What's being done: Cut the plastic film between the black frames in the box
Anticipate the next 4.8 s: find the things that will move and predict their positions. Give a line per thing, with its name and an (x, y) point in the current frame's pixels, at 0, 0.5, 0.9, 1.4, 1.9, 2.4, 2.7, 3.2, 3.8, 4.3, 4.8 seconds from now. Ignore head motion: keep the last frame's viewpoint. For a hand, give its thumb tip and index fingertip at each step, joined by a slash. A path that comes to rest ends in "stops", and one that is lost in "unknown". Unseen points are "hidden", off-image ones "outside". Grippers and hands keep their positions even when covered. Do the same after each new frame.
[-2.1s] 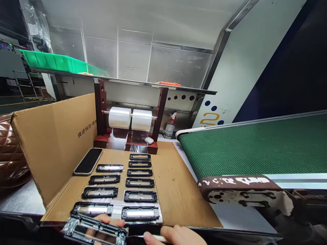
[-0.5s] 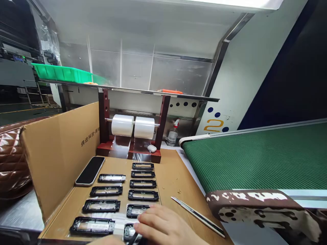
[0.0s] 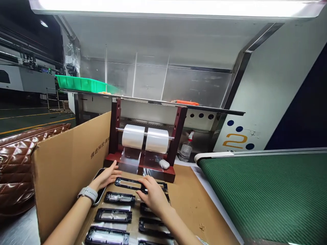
slim silver utility knife: (203, 242) (203, 242) (203, 242) outside outside outside outside outside outside (157, 234) (156, 235)
left hand: (115, 160)/(121, 166) (120, 163)/(122, 174) (124, 183)/(124, 173) (126, 195)/(125, 181) (134, 241)/(142, 222) outside/(144, 235) outside/(144, 235) outside/(143, 235) outside/(142, 236) outside/(144, 214) outside/(144, 213)
right hand: (139, 192)/(137, 181) (133, 189)/(130, 180) (133, 191)/(131, 181) outside/(204, 232) outside outside outside outside outside (162, 237)/(158, 231) (164, 239)/(159, 234)

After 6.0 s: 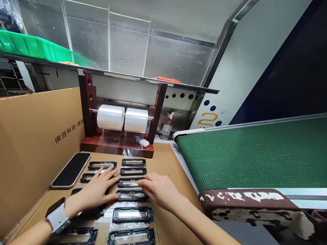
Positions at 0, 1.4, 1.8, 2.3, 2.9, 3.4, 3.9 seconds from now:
slim silver utility knife: (139, 184) (152, 183) (157, 177) (131, 172) (144, 171) (159, 170) (135, 161)
left hand: (118, 194)/(122, 176) (119, 196)/(122, 176) (119, 184)/(122, 169) (121, 182)/(124, 166) unknown
right hand: (144, 186)/(139, 184) (157, 183)/(154, 184) (161, 177)/(157, 177) (134, 173)/(130, 172) (148, 171)/(144, 171) (163, 168)/(159, 170) (137, 162)/(134, 161)

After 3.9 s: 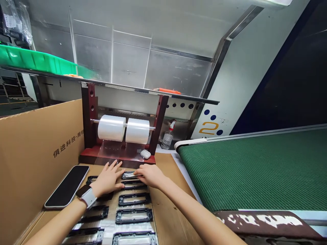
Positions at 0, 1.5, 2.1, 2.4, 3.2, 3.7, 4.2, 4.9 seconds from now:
slim silver utility knife: (135, 175) (144, 176) (150, 176) (155, 176) (124, 216) (73, 244) (89, 244) (83, 226)
right hand: (138, 176)/(135, 175) (149, 176)/(145, 176) (155, 175)/(150, 176) (159, 175)/(155, 175) (129, 221)/(122, 215) outside/(71, 242) outside (93, 223)/(87, 222)

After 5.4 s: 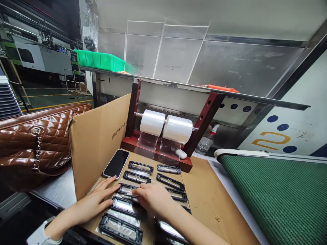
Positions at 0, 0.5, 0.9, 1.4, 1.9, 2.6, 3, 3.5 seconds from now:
slim silver utility knife: (133, 195) (157, 201) (147, 185) (132, 181) (147, 184) (157, 171) (140, 166) (144, 167)
left hand: (110, 199)/(120, 185) (109, 199)/(119, 185) (117, 182)/(126, 171) (115, 183)/(126, 173) (116, 183)/(125, 173) (123, 169)/(131, 160) stops
right hand: (140, 197)/(135, 195) (166, 204)/(159, 203) (153, 188)/(148, 185) (136, 180)/(133, 179) (152, 185)/(148, 184) (161, 175)/(155, 172) (142, 167)/(139, 164) (147, 168)/(143, 166)

